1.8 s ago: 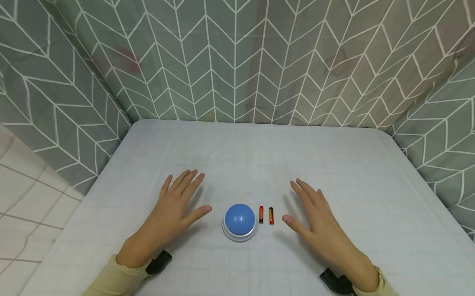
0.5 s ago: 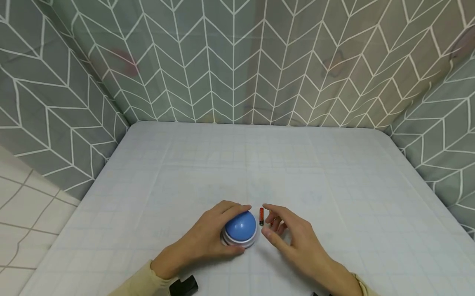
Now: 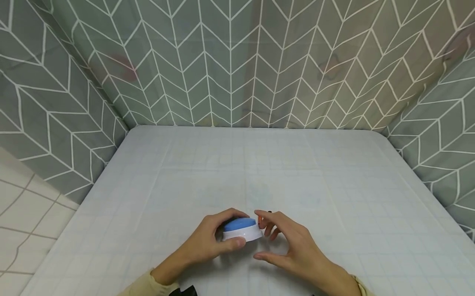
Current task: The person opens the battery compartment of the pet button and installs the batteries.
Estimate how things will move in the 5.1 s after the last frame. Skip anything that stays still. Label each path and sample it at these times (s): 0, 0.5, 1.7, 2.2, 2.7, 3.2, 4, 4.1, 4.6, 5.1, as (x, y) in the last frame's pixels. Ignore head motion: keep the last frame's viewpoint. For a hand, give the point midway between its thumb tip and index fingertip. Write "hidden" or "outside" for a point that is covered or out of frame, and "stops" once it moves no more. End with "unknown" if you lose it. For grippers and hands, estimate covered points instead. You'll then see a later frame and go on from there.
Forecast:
round blue and white pet button: (242, 230) (246, 240) (248, 247) (248, 245) (246, 240) (245, 243) (245, 245) (245, 245) (246, 247) (244, 243)
left hand: (246, 232) (248, 233) (251, 243) (251, 240) (248, 235) (248, 235) (248, 238) stops
right hand: (255, 238) (257, 233) (247, 255) (246, 250) (244, 247) (242, 255) (240, 257) (240, 257) (245, 260) (240, 259)

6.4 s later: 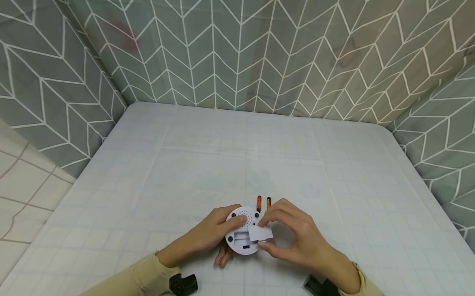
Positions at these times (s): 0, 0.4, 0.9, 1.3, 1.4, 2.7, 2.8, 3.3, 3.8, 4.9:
red and black battery: (269, 204) (269, 204) (269, 204) (269, 204) (269, 204) (269, 218) (270, 219) (272, 219) (274, 215) (261, 232)
white rectangular battery cover: (260, 233) (271, 221) (281, 212) (286, 211) (286, 212) (285, 217) (285, 217) (285, 217) (285, 217) hidden
right hand: (258, 237) (269, 225) (279, 217) (284, 215) (284, 216) (268, 221) (268, 222) (267, 225) (268, 217) (259, 238)

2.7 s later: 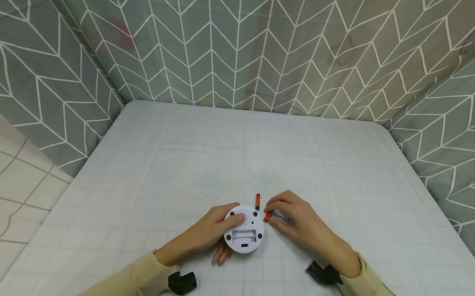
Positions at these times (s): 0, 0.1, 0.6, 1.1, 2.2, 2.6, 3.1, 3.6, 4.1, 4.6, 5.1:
red and black battery: (268, 216) (268, 217) (271, 217) (273, 213) (260, 229) (254, 230) (251, 234) (247, 233) (243, 235) stops
right hand: (267, 219) (267, 220) (265, 223) (267, 215) (257, 235) (257, 235) (253, 239) (252, 242) (250, 240) (251, 229) (249, 230)

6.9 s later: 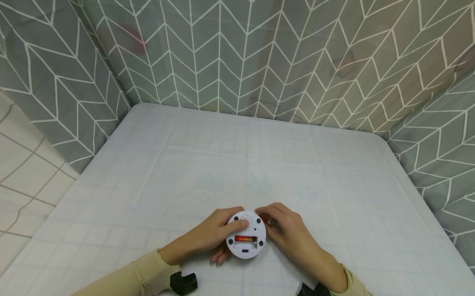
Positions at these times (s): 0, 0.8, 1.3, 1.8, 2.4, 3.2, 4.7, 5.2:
red and black battery: (263, 211) (271, 213) (266, 221) (262, 230) (259, 239) (253, 244) (246, 244) (245, 244)
right hand: (257, 222) (269, 213) (262, 223) (256, 234) (252, 244) (249, 250) (248, 248) (255, 239)

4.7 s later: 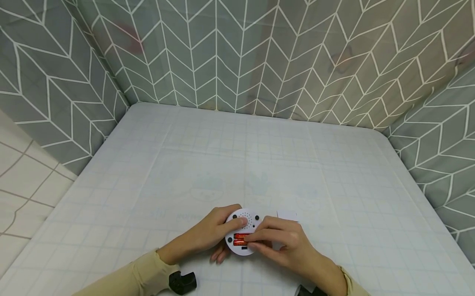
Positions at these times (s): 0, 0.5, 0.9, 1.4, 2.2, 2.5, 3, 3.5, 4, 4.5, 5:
right hand: (246, 247) (254, 237) (247, 226) (246, 226) (245, 226) (245, 226) (244, 225) (246, 227) (248, 229) (247, 229) (250, 224)

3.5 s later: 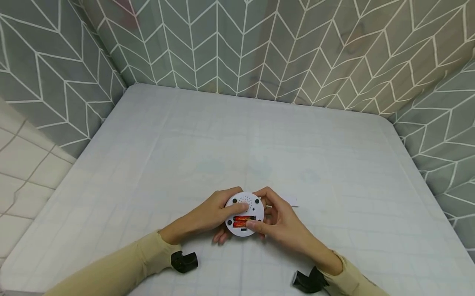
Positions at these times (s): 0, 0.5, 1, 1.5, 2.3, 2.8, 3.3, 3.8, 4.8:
left hand: (246, 209) (248, 222) (249, 213) stops
right hand: (246, 214) (249, 216) (248, 216) (251, 211) (256, 230) (252, 228) (252, 231) (255, 230) (249, 239)

